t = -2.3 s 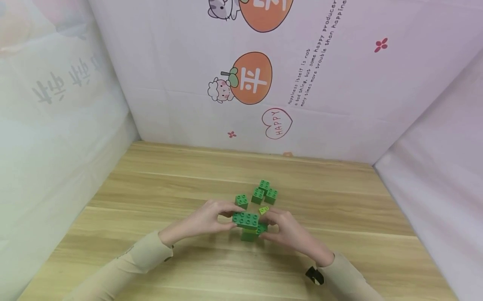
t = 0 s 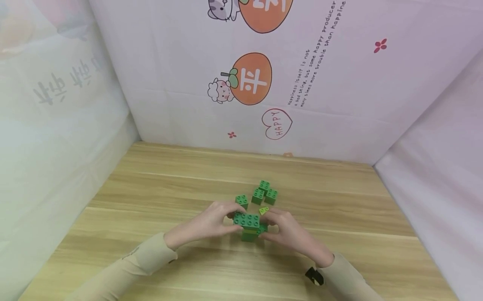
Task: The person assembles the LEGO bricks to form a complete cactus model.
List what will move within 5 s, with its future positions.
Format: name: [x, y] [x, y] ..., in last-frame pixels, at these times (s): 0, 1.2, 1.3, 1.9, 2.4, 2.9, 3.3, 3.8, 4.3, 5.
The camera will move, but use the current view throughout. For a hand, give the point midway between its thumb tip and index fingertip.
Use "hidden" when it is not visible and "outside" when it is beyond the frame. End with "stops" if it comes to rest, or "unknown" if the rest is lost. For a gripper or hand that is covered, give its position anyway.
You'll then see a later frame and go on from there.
left hand: [249, 222] [251, 221] [251, 222] [249, 222] [250, 223] [250, 222] [250, 223] [251, 219] [242, 199] [244, 199]

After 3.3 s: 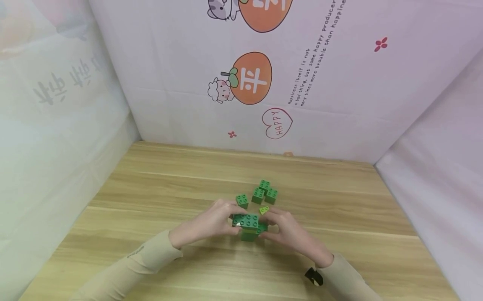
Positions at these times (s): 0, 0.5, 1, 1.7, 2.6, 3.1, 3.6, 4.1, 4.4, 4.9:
green square brick: [242, 201] [242, 201] [242, 201] [242, 201] [241, 201] [239, 199] [231, 198] [229, 199] [229, 203] [231, 210]
left hand: [250, 223] [251, 219] [242, 199] [244, 198] [247, 202] [244, 200] [236, 198] [232, 199] [233, 202] [234, 209]

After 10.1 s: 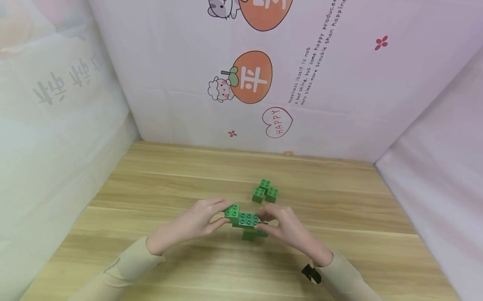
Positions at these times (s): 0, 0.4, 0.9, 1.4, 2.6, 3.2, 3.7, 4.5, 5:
left hand: [237, 213] [238, 213] [239, 213] [239, 213] [244, 220] stops
right hand: [260, 222] [260, 222] [260, 222] [260, 222] [261, 221] [274, 210] [275, 210] [272, 213] [272, 216]

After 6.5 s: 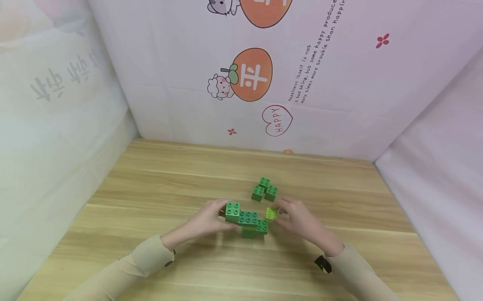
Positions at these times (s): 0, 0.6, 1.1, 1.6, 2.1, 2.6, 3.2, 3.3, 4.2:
lime green square brick: [271, 213] [270, 218] [269, 222] stops
right hand: [277, 216] [277, 220] [274, 225] stops

